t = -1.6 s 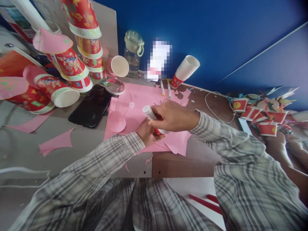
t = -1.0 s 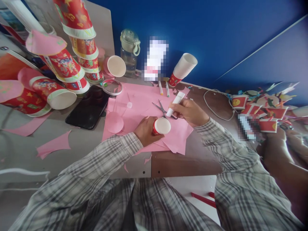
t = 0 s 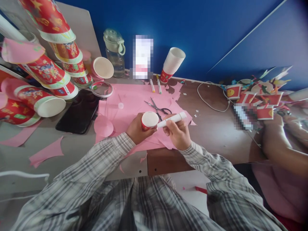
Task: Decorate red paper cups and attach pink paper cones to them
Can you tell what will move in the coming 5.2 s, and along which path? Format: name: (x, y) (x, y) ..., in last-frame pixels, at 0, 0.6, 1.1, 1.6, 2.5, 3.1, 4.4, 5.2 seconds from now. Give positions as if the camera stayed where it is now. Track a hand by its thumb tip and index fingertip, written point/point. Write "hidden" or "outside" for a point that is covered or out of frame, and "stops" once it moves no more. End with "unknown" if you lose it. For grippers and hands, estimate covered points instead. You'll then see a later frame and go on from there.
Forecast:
red paper cup: (149, 122) (146, 118) (146, 117) (146, 114) (147, 116) (148, 119) stops
white glue stick: (172, 120) (165, 128) (153, 133) (147, 130) (149, 133) (175, 107) (169, 115) (163, 101)
left hand: (155, 130)/(149, 116) (152, 125)/(148, 114) (150, 125)/(143, 116) (149, 122)/(147, 117) (150, 123)/(146, 117) (153, 126)/(147, 111) stops
right hand: (159, 119)/(163, 121) (150, 129)/(152, 125) (142, 131)/(141, 128) (140, 127)/(135, 124) (143, 127)/(137, 125) (159, 111)/(161, 108) (158, 117)/(160, 119) (154, 107)/(159, 108)

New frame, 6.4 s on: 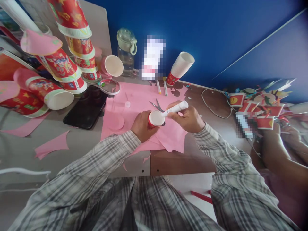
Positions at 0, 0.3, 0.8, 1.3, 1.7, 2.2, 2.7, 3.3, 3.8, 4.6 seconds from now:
white glue stick: (175, 109) (177, 113) (170, 107) (178, 103) (175, 110) (181, 113) (177, 123) (175, 112) (163, 123) (165, 98)
right hand: (162, 113)/(164, 115) (164, 117)/(165, 116) (159, 112)/(160, 110) (165, 109)/(166, 110) (165, 116)/(165, 116) (167, 118)/(168, 118) (164, 128)/(164, 128) (161, 119)/(160, 119) (154, 126)/(156, 129) (156, 105)/(155, 104)

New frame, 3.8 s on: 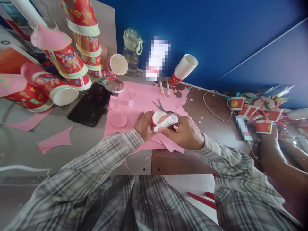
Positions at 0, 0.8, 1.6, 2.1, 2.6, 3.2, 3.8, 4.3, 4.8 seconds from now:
white glue stick: (167, 123) (169, 98) (165, 106) (166, 107) (167, 115) (171, 104) (169, 107) (167, 115) (171, 112)
right hand: (157, 125)/(159, 128) (160, 104)/(158, 104) (155, 114)/(156, 113) (159, 113)/(158, 112) (154, 127)/(160, 124) (160, 110)/(162, 110) (160, 113)/(160, 112) (155, 126)/(161, 124) (164, 115)/(165, 117)

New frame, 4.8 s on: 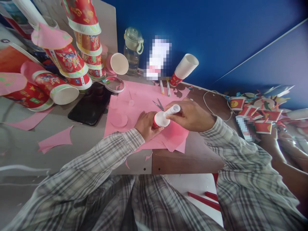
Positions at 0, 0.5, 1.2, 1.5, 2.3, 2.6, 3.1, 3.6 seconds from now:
white glue stick: (171, 112) (169, 117) (177, 108) (181, 103) (183, 104) (182, 114) (179, 102) (166, 90)
right hand: (164, 115)/(165, 116) (158, 128)/(159, 125) (163, 118)/(168, 118) (163, 110)/(173, 113) (164, 112)/(173, 115) (169, 121)/(174, 122) (170, 99)/(176, 105) (158, 90)/(162, 92)

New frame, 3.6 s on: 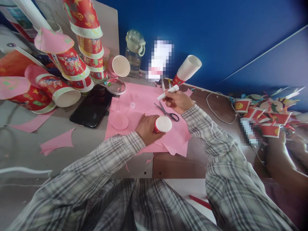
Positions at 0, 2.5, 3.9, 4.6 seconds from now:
red paper cup: (162, 125) (166, 134) (167, 135) (166, 136)
white glue stick: (168, 92) hidden (164, 112) (163, 112)
left hand: (163, 134)/(160, 118) (167, 140)/(167, 116) stops

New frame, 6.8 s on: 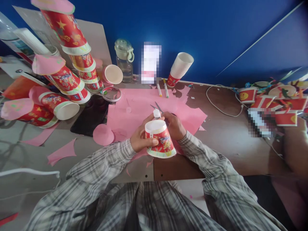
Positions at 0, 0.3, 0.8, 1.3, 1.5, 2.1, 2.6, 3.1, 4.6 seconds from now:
red paper cup: (160, 138) (158, 136) (162, 137) (164, 141) (165, 143) (161, 136) (156, 132) (154, 134) hidden
white glue stick: (157, 114) (156, 113) (151, 94) (150, 90) stops
pink paper cone: (103, 134) (103, 134) (103, 134) (103, 134) (103, 134) (129, 103) (161, 124) (158, 126) (157, 125)
left hand: (157, 142)/(161, 120) (157, 139)/(161, 118) (166, 149)/(165, 127) (166, 151)/(166, 130) (166, 155)/(166, 134) (165, 148)/(162, 126) (163, 138)/(152, 113) stops
right hand: (152, 124)/(159, 124) (157, 120)/(163, 122) (154, 102)/(158, 102) (128, 102)/(130, 104) (112, 124)/(114, 123) (140, 95)/(138, 101) (166, 124)/(166, 124) (173, 128)/(170, 127) (154, 131)/(153, 111)

